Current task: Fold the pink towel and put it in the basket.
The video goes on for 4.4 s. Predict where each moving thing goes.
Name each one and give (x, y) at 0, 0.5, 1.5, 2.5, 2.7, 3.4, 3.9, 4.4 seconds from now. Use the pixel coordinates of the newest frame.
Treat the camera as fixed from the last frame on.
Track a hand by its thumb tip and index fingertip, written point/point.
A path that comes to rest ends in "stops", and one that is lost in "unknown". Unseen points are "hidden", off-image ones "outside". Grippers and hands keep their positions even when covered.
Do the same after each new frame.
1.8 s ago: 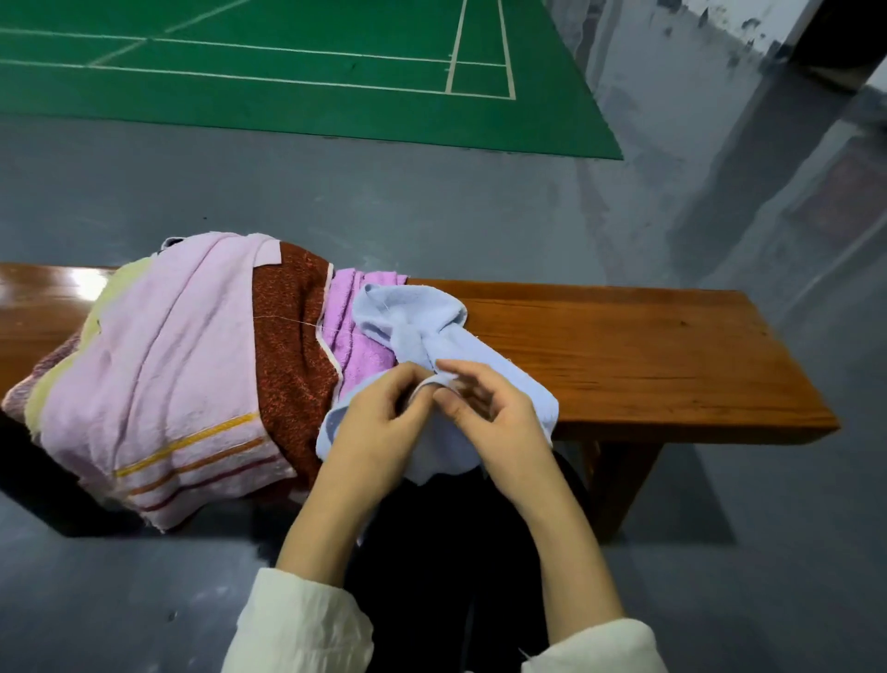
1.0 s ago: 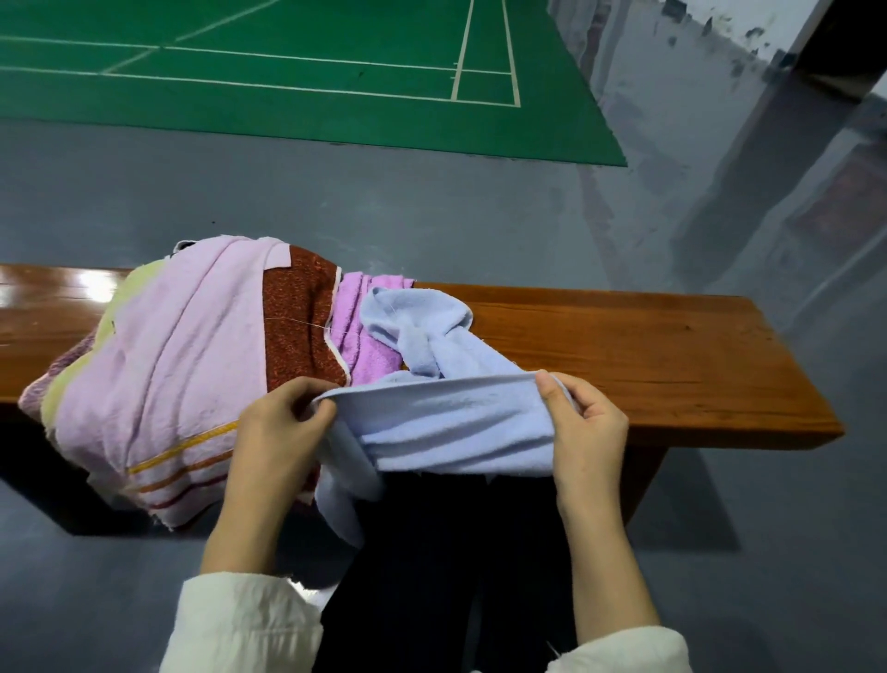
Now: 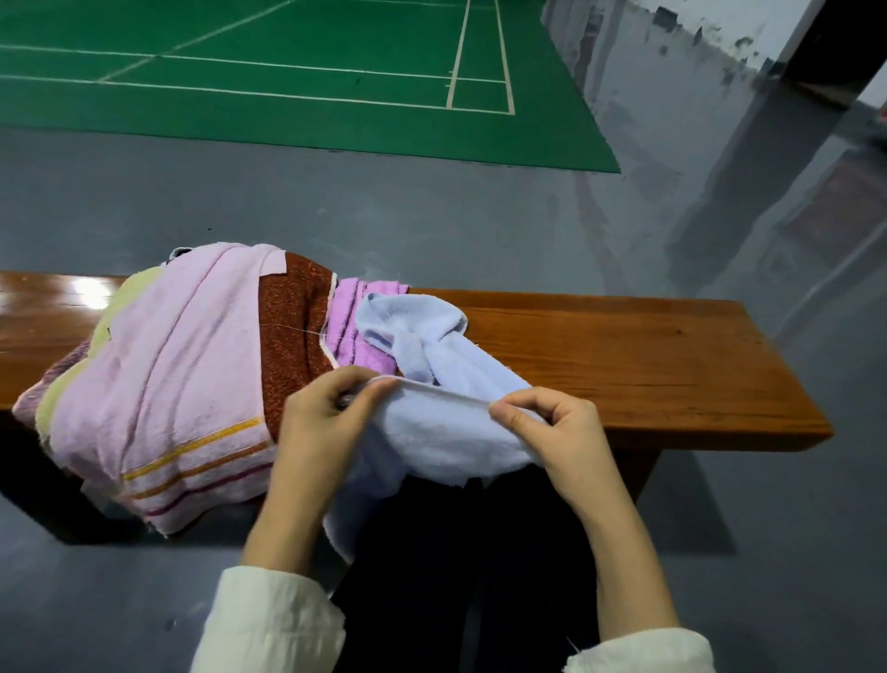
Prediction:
light blue towel: (437, 402) (437, 377) (443, 386) (440, 407) (424, 408) (439, 402) (451, 394) (444, 380)
left hand: (395, 384)/(393, 391) (481, 411)/(472, 406) (472, 412)/(458, 372) (444, 402)/(421, 411) (382, 380)/(373, 393) (406, 382)/(425, 370) (455, 396)/(465, 383) (479, 393)/(466, 410)
right hand: (489, 408)/(490, 414) (457, 395)/(462, 403) (469, 401)/(474, 405) (473, 412)/(478, 418) (505, 411)/(502, 410) (477, 367)/(473, 399) (483, 386)/(460, 400) (503, 375)/(459, 401)

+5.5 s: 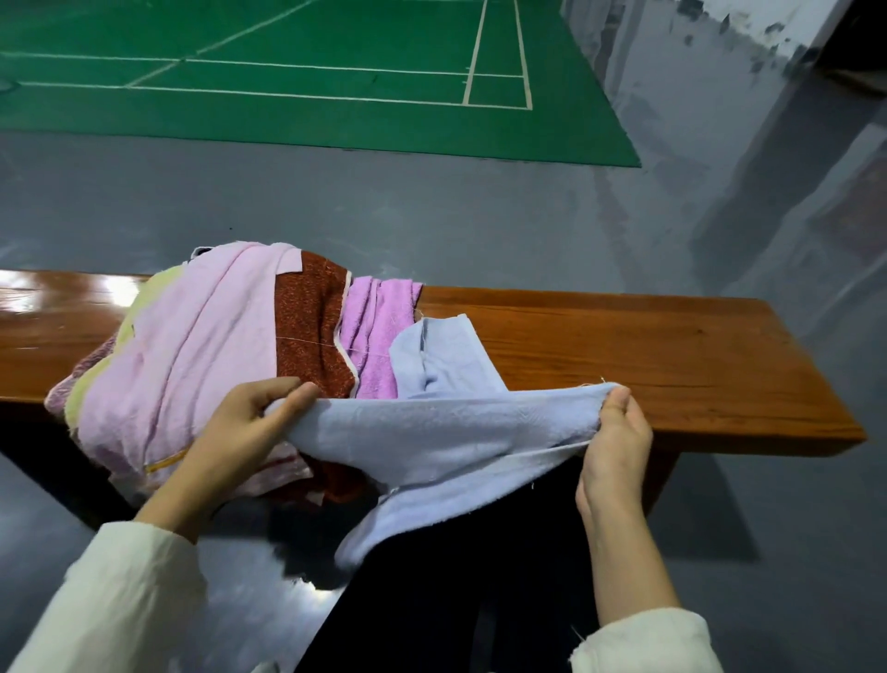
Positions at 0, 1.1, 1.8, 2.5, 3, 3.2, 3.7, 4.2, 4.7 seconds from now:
light blue towel: (443, 433) (428, 353) (466, 316) (460, 307) (435, 375) (426, 373) (436, 368) stops
left hand: (317, 388)/(290, 421) (241, 233)/(230, 235) (228, 72)/(232, 120) (282, 243)/(277, 276) (320, 326)/(321, 340) (339, 325)/(333, 332) (324, 298)/(308, 306) (353, 282)/(354, 292) (351, 262)/(354, 272)
right hand: (621, 385)/(590, 389) (646, 224)/(614, 234) (753, 68)/(701, 91) (666, 268)/(642, 269) (568, 349)/(573, 323) (412, 330)/(417, 297) (359, 304)/(361, 314) (366, 307)/(364, 311) (358, 300)/(360, 310)

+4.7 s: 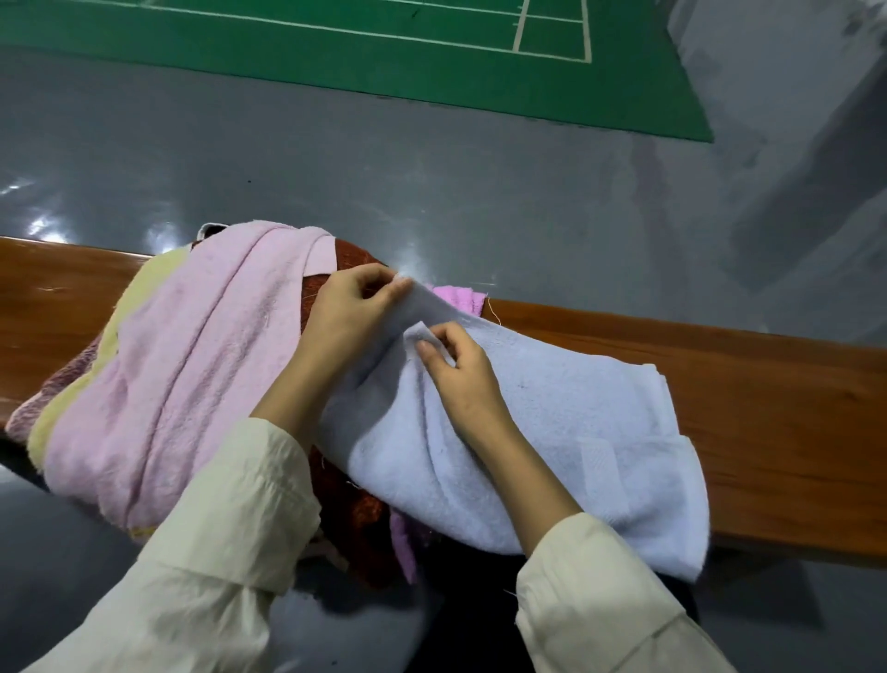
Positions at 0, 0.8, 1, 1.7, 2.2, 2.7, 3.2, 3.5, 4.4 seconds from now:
light blue towel: (520, 430) (522, 475) (527, 483) (547, 472) (810, 467) (776, 463) (850, 328) (629, 508) (566, 442)
left hand: (407, 277)/(409, 288) (476, 343)/(488, 347) (490, 345)/(486, 334) (413, 392)/(374, 391) (704, 170)/(707, 179) outside/(747, 44) (684, 180)/(808, 174) (519, 419)/(526, 422) (513, 341)/(498, 344)
right hand: (414, 332)/(414, 344) (476, 358)/(474, 343) (486, 359)/(488, 356) (628, 338)/(643, 338) outside outside outside (791, 436)/(767, 440) (668, 369)/(650, 379)

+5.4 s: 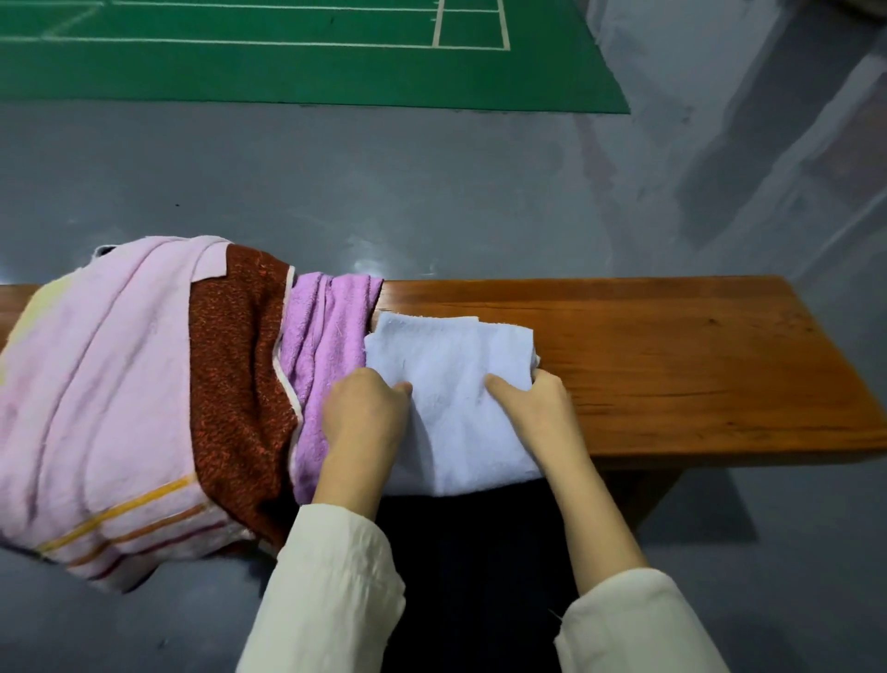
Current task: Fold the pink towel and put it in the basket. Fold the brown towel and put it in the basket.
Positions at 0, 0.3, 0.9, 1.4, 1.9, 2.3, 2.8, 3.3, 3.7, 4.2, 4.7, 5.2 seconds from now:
light blue towel: (452, 405) (455, 405) (619, 439) outside outside outside outside outside outside outside hidden hidden
left hand: (399, 380)/(365, 388) (418, 369)/(397, 386) (586, 388)/(603, 356) outside outside outside outside outside outside outside (695, 399)/(673, 392) (310, 395)/(299, 397)
right hand: (492, 373)/(498, 384) (506, 376)/(504, 355) (715, 423)/(726, 392) outside unknown

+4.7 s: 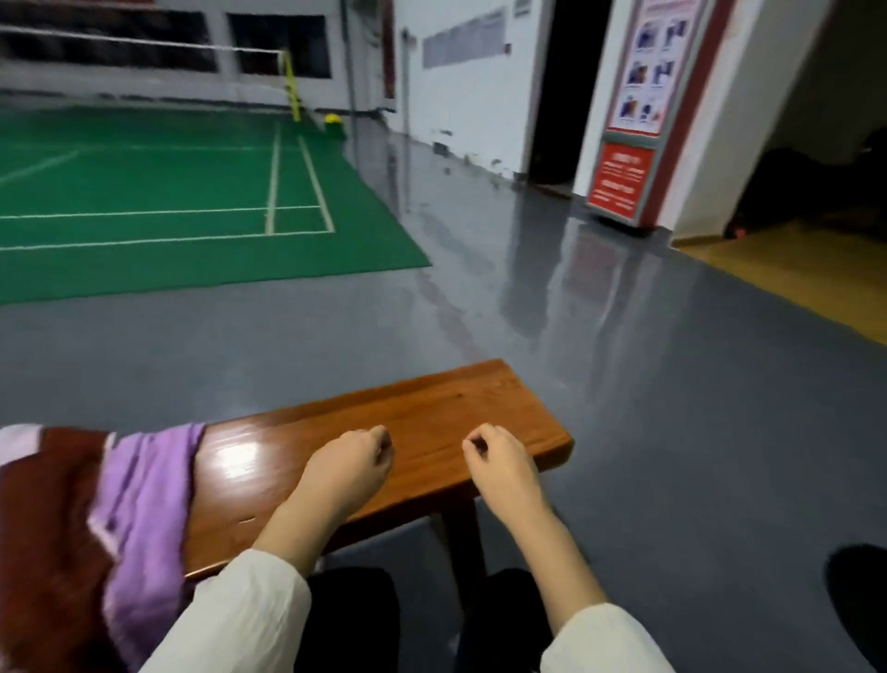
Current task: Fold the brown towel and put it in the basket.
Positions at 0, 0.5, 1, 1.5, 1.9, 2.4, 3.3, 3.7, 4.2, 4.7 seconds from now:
pink striped towel: (17, 441) (17, 441) (17, 441) outside outside outside (144, 526) (109, 544) (136, 548) (106, 542)
left hand: (393, 439)/(389, 441) (103, 525)/(93, 535) outside outside outside outside (185, 551)/(199, 561) (119, 599)/(124, 590) (106, 604)/(101, 616) (129, 550)/(133, 536)
right hand: (468, 434)/(467, 438) (220, 479)/(223, 479) outside outside outside (82, 404)/(63, 417) (225, 524)/(207, 507) (163, 555)/(169, 560) (245, 512)/(254, 525) (157, 567)/(169, 567)

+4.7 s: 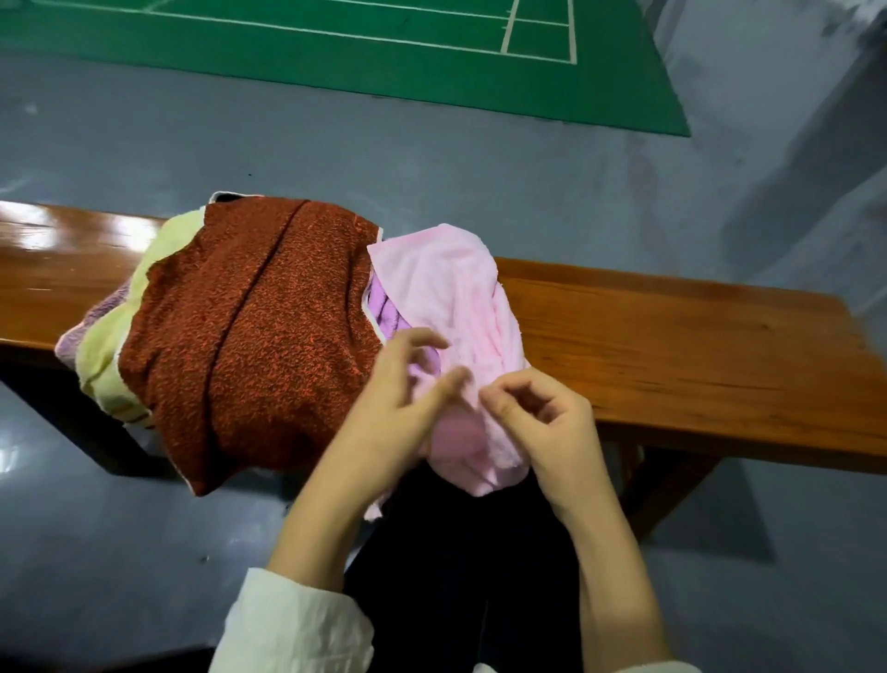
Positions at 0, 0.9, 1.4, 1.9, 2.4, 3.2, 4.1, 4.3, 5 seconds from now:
pink striped towel: (457, 354) (458, 382) (464, 389) (483, 387) (485, 391) (493, 377) (490, 367) (491, 368) (473, 388)
left hand: (466, 369)/(458, 351) (402, 368)/(405, 358) (418, 367)/(415, 380) (505, 409)/(500, 400) (496, 401)/(503, 365) (481, 330)/(503, 318) (505, 354)/(488, 356) (509, 362)/(488, 367) (435, 374)/(368, 388)
right hand: (474, 394)/(487, 401) (503, 394)/(512, 399) (517, 410)/(528, 415) (497, 401)/(500, 406) (501, 381)/(499, 385) (511, 330)/(494, 359) (508, 353)/(487, 358) (533, 351)/(511, 360) (591, 361)/(563, 356)

